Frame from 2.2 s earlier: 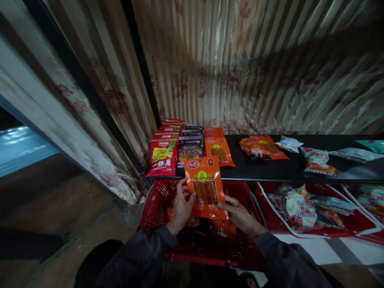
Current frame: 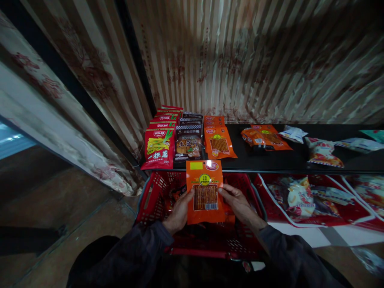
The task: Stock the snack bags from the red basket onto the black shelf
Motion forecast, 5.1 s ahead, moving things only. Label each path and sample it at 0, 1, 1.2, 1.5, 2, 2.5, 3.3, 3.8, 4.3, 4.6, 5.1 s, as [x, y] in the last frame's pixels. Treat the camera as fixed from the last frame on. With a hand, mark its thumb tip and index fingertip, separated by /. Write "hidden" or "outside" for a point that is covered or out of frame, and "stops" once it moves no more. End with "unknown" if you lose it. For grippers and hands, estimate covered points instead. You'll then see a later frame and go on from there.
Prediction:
orange snack bag: [205, 192] [198, 181] [199, 181] [202, 177] [201, 176] [205, 188] [214, 188] [206, 196] [205, 188] [210, 181] [209, 181]
left hand: [195, 189]/[198, 188] [185, 175]/[185, 172] [187, 177]/[188, 172] [197, 191]/[197, 179] [198, 191]/[198, 180] [207, 205]/[207, 185] [197, 189]/[195, 180] [188, 179]/[189, 182] [187, 177]/[188, 178] [196, 187]/[196, 187] [196, 188]/[199, 185]
right hand: [218, 189]/[215, 187] [217, 197]/[212, 191] [218, 196]/[213, 191] [219, 194]/[215, 189] [217, 192]/[215, 181] [215, 200]/[212, 186] [221, 199]/[217, 195] [218, 206]/[212, 205] [220, 200]/[214, 198] [224, 195]/[220, 192] [222, 197]/[218, 192]

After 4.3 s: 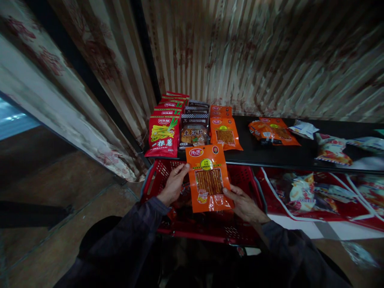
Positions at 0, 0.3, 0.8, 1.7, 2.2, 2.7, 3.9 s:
orange snack bag: [209, 178] [214, 171] [213, 171] [212, 174] [209, 182] [214, 180] [234, 143]
left hand: [192, 166]/[192, 167] [200, 176]/[199, 176] [200, 177]/[202, 174] [203, 179]/[205, 177] [194, 165]/[195, 165] [201, 160]/[201, 164] [225, 153]/[223, 153]
right hand: [223, 190]/[217, 187] [227, 185]/[223, 183] [226, 187]/[221, 182] [226, 188]/[219, 184] [224, 193]/[215, 190] [230, 185]/[224, 183] [248, 148]/[243, 149]

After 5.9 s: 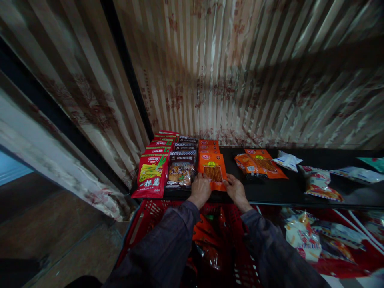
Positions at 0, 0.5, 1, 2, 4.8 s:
left hand: [205, 181]/[205, 177] [205, 182]/[205, 178] [210, 184]/[208, 175] [212, 184]/[209, 174] [193, 258]/[198, 256]
right hand: [223, 180]/[222, 175] [224, 181]/[224, 174] [222, 181]/[224, 171] [216, 174]/[216, 164] unknown

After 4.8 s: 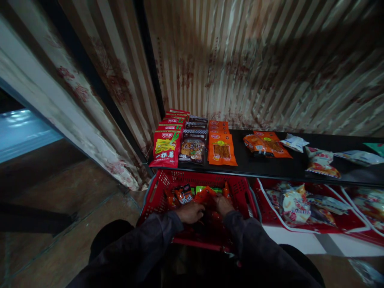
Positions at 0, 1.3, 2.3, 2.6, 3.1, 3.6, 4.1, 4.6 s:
orange snack bag: [208, 200] [207, 195] [211, 194] [215, 193] [207, 181] [200, 172] [203, 175] [205, 177]
left hand: [201, 215]/[205, 214] [194, 174]/[195, 176] [196, 179]/[197, 182] [203, 193]/[205, 192] [196, 182]/[198, 183] [192, 174]/[192, 174] [194, 177]/[195, 177] [192, 179]/[183, 167]

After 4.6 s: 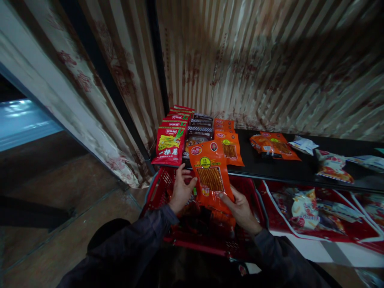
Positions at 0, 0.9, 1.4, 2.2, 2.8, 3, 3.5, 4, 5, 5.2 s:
orange snack bag: [211, 176] [203, 179] [204, 180] [209, 176] [211, 173] [211, 174] [210, 174] [214, 180] [219, 190] [219, 186]
left hand: [197, 178]/[188, 165] [196, 176]/[203, 173] [198, 172]/[206, 174] [203, 183]/[205, 176] [208, 190]/[209, 177] [208, 190]/[208, 177] [206, 189]/[207, 176] [213, 196]/[214, 180] [211, 200]/[215, 184] [209, 198]/[215, 184]
right hand: [219, 193]/[215, 189] [212, 208]/[208, 190] [219, 192]/[215, 187] [223, 188]/[220, 182] [223, 188]/[221, 180] [223, 188]/[221, 180] [224, 186]/[220, 179] [226, 186]/[227, 175] [225, 202]/[221, 187] [227, 196]/[222, 184]

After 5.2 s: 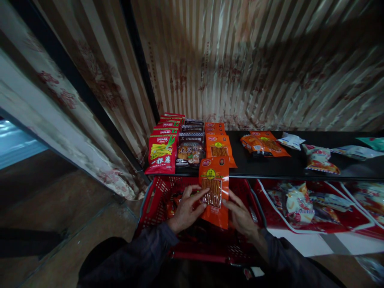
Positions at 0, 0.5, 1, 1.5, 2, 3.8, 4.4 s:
orange snack bag: [214, 191] [211, 191] [209, 191] [223, 147] [219, 147] [217, 152] [216, 150]
left hand: [205, 206]/[209, 190] [203, 197]/[200, 189] [202, 196]/[198, 193] [213, 150]/[210, 142] [208, 155]/[213, 150] [221, 166]/[218, 155] [220, 166]/[219, 154]
right hand: [221, 201]/[217, 189] [222, 194]/[218, 190] [220, 194]/[214, 190] [232, 158]/[235, 151] [226, 155]/[225, 150] [214, 147]/[214, 142] [219, 141]/[217, 136]

